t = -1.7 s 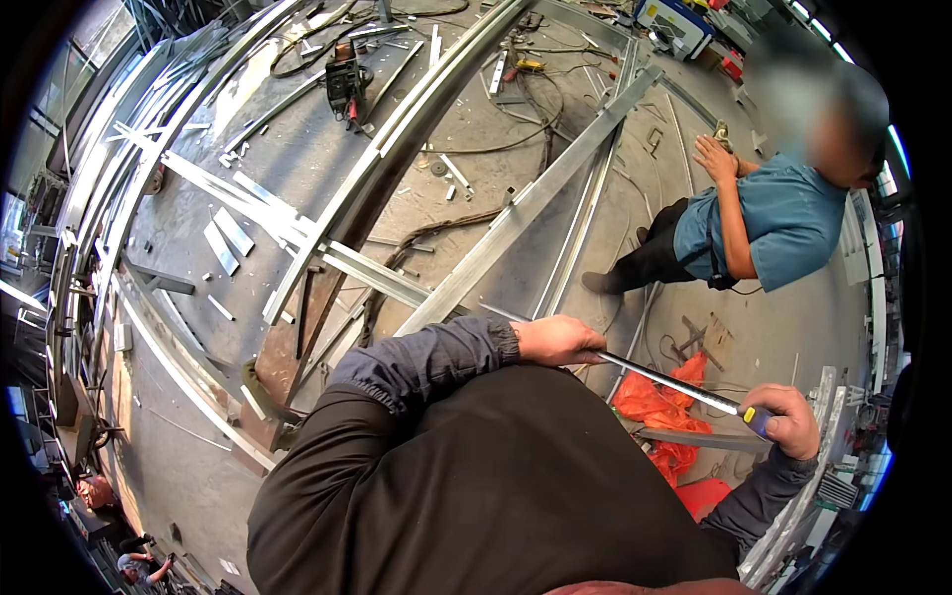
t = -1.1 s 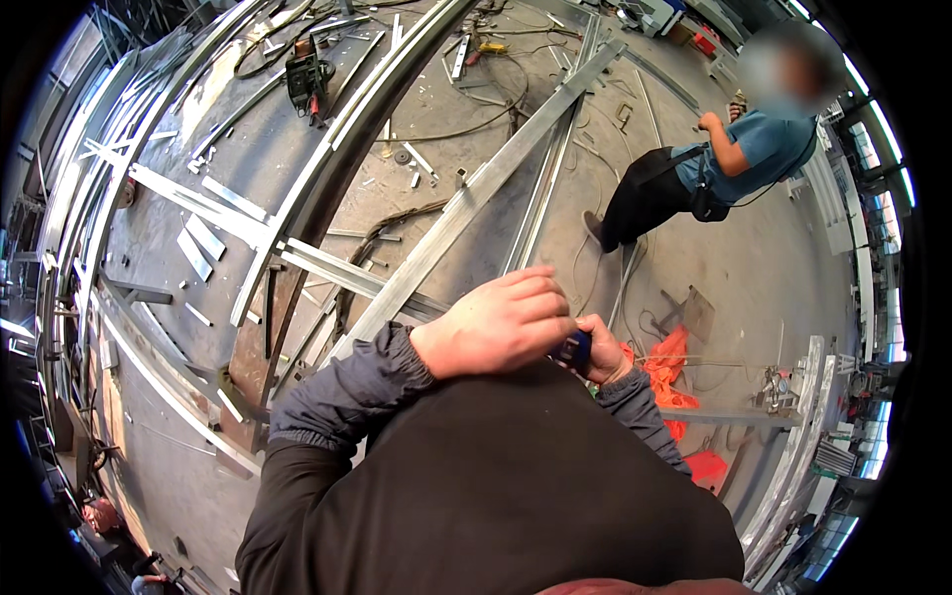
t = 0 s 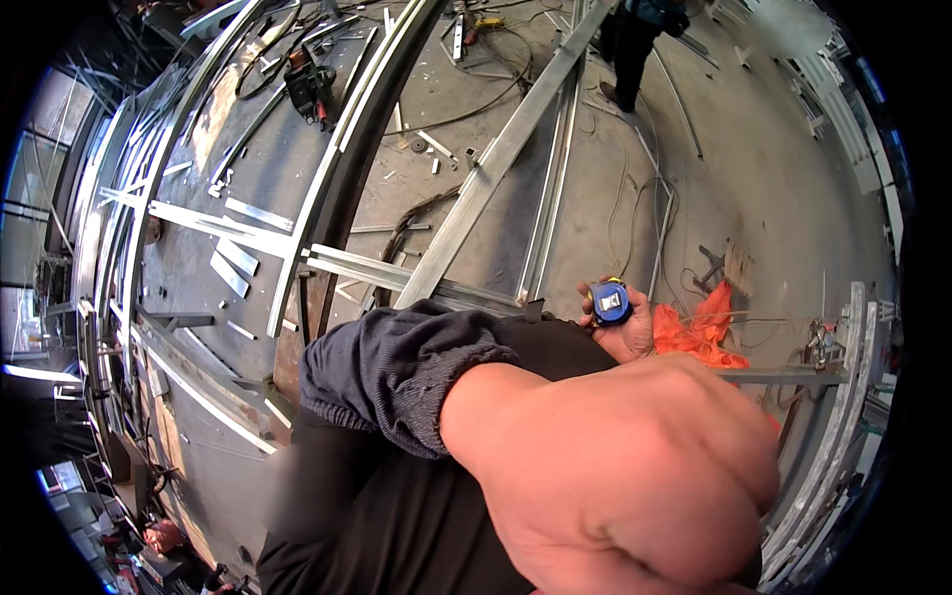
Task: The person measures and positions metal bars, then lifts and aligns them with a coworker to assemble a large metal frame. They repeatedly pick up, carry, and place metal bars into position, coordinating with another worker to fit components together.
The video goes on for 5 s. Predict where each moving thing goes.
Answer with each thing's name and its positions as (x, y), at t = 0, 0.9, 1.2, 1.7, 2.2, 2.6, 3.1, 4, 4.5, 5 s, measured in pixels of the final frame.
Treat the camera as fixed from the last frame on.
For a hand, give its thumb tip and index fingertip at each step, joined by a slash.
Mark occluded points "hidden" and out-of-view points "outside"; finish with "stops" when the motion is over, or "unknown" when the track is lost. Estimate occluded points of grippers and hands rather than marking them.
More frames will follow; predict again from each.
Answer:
blue and yellow tape measure: (610, 302) (516, 248) (390, 275) (291, 357) (297, 364) hidden hidden (302, 361) (302, 361) hidden
short square metal tube: hidden hidden hidden hidden (398, 265) (398, 265) (411, 272) (483, 256) (615, 220) (677, 209)
left hand: (713, 594)/(681, 553) (527, 271)/(514, 214) (410, 289)/(384, 252) (307, 359)/(291, 361) (286, 356)/(273, 362) (295, 257)/(276, 243) (308, 243)/(297, 241) (445, 281)/(448, 260) (616, 238)/(624, 222) (584, 214)/(581, 192)
right hand: (630, 286)/(604, 278) (543, 256)/(524, 211) (543, 229)/(531, 214) (522, 275)/(528, 263) (538, 292)/(550, 280) (515, 290)/(527, 274) (557, 309)/(568, 299) (526, 287)/(514, 243) (635, 285)/(636, 278) (678, 281)/(682, 286)

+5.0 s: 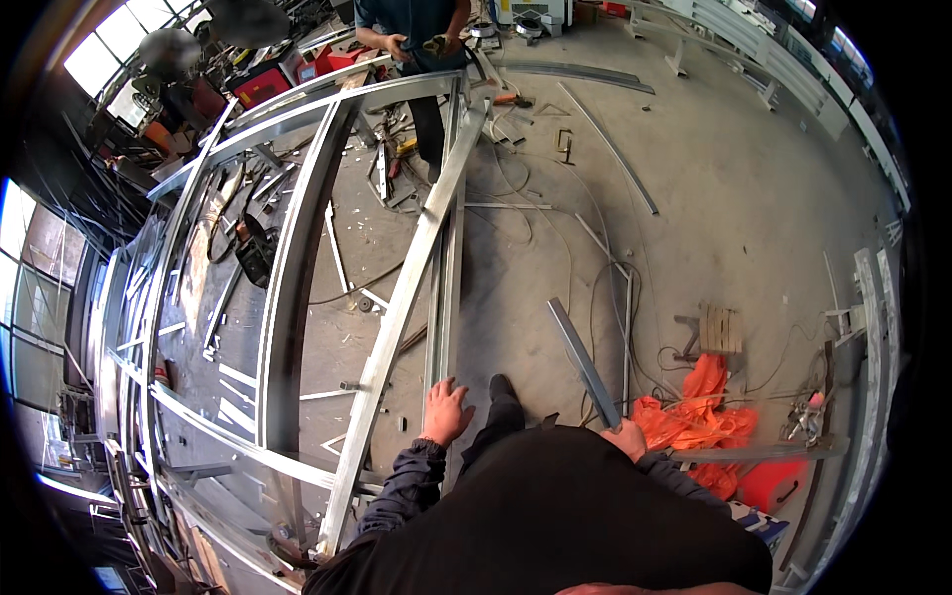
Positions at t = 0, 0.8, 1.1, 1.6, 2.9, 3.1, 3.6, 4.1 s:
short square metal tube: (585, 363) (528, 214) (533, 200) (418, 114) (394, 127) stops
left hand: (472, 408)/(466, 386) (456, 347)/(429, 335) (454, 350)/(426, 340) (460, 351)/(436, 340) (302, 254)/(284, 250) stops
right hand: (604, 432)/(615, 430) (584, 276)/(596, 276) (564, 227)/(576, 226) (476, 123)/(464, 96) (441, 169)/(442, 168) (444, 168)/(444, 166) (447, 168)/(445, 167) (430, 127)/(418, 110)

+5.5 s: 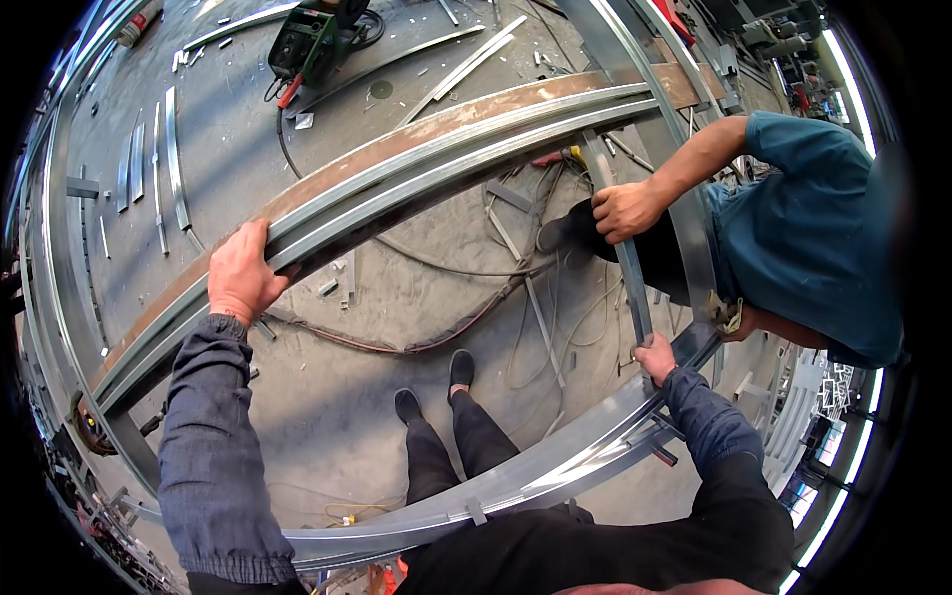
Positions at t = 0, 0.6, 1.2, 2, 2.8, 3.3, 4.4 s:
short square metal tube: (626, 256) (562, 295) (454, 323) (452, 319) (435, 305) (470, 248) (677, 125)
right hand: (637, 353)/(640, 344) (559, 420)/(560, 409) (498, 447)/(498, 437) (501, 447)/(500, 434) (495, 445)/(498, 432) (501, 394)/(505, 375) (684, 181)/(693, 168)

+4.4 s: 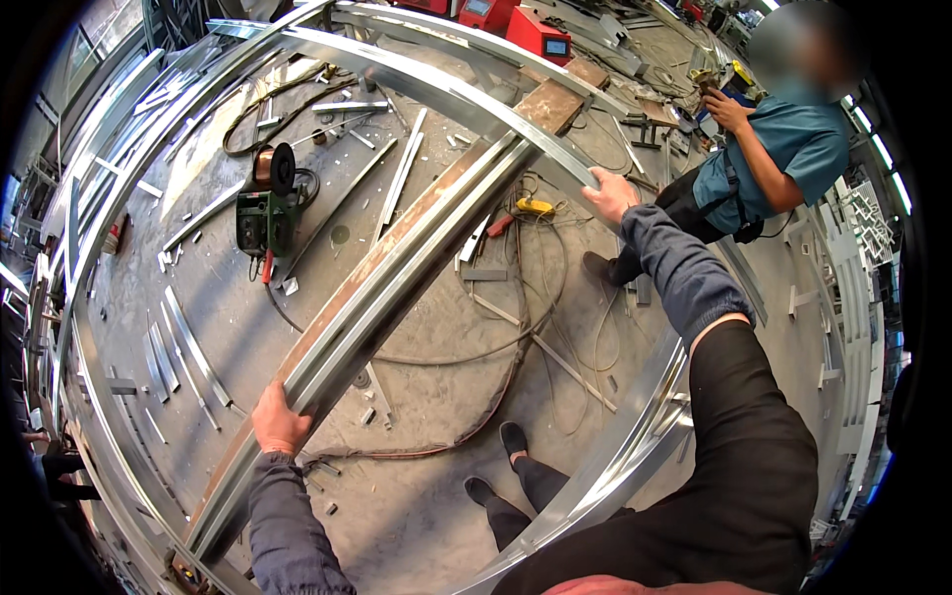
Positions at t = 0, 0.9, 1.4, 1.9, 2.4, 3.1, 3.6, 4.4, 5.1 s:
short square metal tube: (552, 146) (534, 129) stops
long metal bar with pegs: (588, 483) (588, 483) (588, 483) (588, 483) (588, 483) (588, 483) (588, 483) (546, 489) (508, 533)
left hand: (308, 409)/(282, 387) (303, 411)/(278, 387) (298, 404)/(269, 374) (493, 545)/(470, 514) (520, 565)/(493, 548) unknown
right hand: (586, 188)/(590, 169) (554, 239)/(548, 207) (620, 534)/(606, 524) (609, 551)/(610, 545) unknown

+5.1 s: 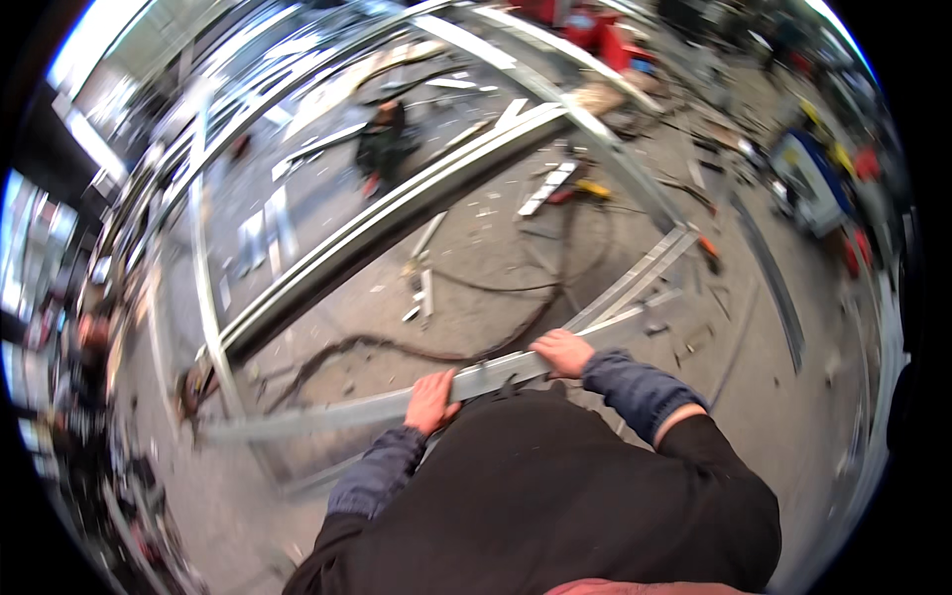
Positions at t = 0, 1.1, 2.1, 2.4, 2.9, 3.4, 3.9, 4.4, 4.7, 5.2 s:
long metal bar with pegs: (479, 378) (403, 393) (422, 392) (428, 390) (436, 389) (442, 387) (419, 390) (416, 391) (388, 390) (353, 389)
left hand: (460, 404)/(452, 370) (471, 395)/(465, 358) (416, 401)/(389, 389) (413, 402)/(387, 388) (412, 402)/(386, 389) (413, 402)/(386, 388) (414, 399)/(387, 385) (417, 398)/(390, 384) (402, 440)/(388, 427) (371, 544)/(370, 542)
right hand: (552, 378)/(536, 348) (562, 373)/(548, 342) (563, 368)/(547, 344) (559, 375)/(545, 347) (557, 371)/(544, 348) (556, 366)/(545, 347) (564, 363)/(546, 343) (493, 368)/(480, 335) (406, 406)/(383, 370) (394, 406)/(389, 376)

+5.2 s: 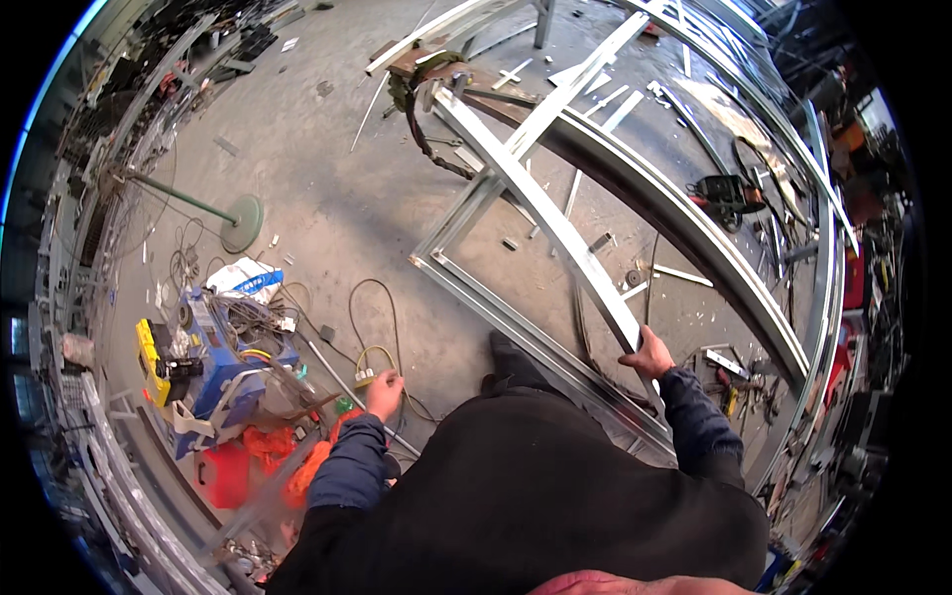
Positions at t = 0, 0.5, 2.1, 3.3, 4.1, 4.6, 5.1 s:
long metal bar with pegs: (617, 309) (513, 216) outside (448, 18) outside outside hidden
left hand: (400, 378)/(395, 371) (353, 382)/(353, 384) (264, 70)/(265, 74) (379, 17)/(386, 20) outside outside outside
right hand: (622, 359)/(639, 338) (520, 256)/(543, 238) (332, 29)/(350, 30) (435, 59)/(449, 62) (394, 27)/(393, 34) outside outside

